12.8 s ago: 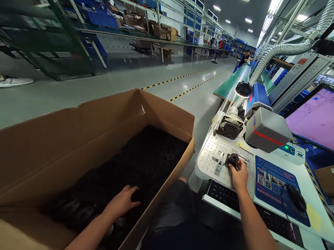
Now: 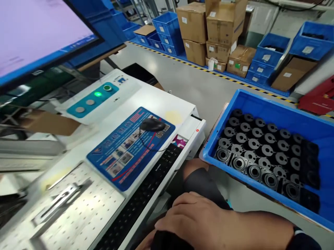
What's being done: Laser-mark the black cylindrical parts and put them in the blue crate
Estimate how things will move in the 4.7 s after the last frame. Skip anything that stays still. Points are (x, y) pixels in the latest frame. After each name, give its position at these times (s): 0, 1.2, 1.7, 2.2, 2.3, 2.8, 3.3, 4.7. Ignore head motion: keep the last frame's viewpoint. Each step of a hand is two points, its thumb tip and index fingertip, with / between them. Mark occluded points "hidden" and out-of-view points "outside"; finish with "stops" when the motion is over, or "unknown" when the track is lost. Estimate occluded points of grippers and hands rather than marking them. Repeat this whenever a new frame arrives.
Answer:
black cylindrical part: (170, 242) hidden (172, 219) outside outside outside outside outside
right hand: outside/(149, 233) (173, 221)/(160, 204) (172, 244)/(161, 205) outside outside outside outside/(31, 244) outside

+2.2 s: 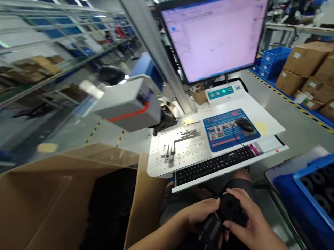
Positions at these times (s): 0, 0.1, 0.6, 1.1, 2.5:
black cylindrical part: (231, 209) (222, 210) (178, 151) (174, 147) (175, 146)
black cylindrical part: (211, 231) (198, 235) outside outside outside
left hand: (222, 199)/(227, 232) (211, 204)/(219, 229) (113, 245)/(126, 238) (94, 242)/(105, 234) (106, 235)/(116, 227)
right hand: (229, 223)/(227, 194) (222, 226)/(217, 196) (174, 156)/(180, 145) (169, 151)/(177, 140) (198, 183)/(195, 176)

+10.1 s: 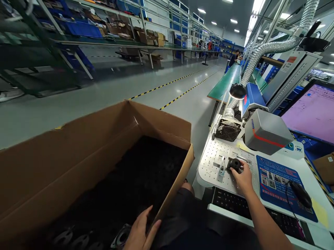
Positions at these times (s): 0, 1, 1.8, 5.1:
black cylindrical part: (234, 165) (234, 166) (236, 162) outside
right hand: (234, 168)/(239, 161) (234, 169)/(240, 163) (250, 218)/(246, 209) outside

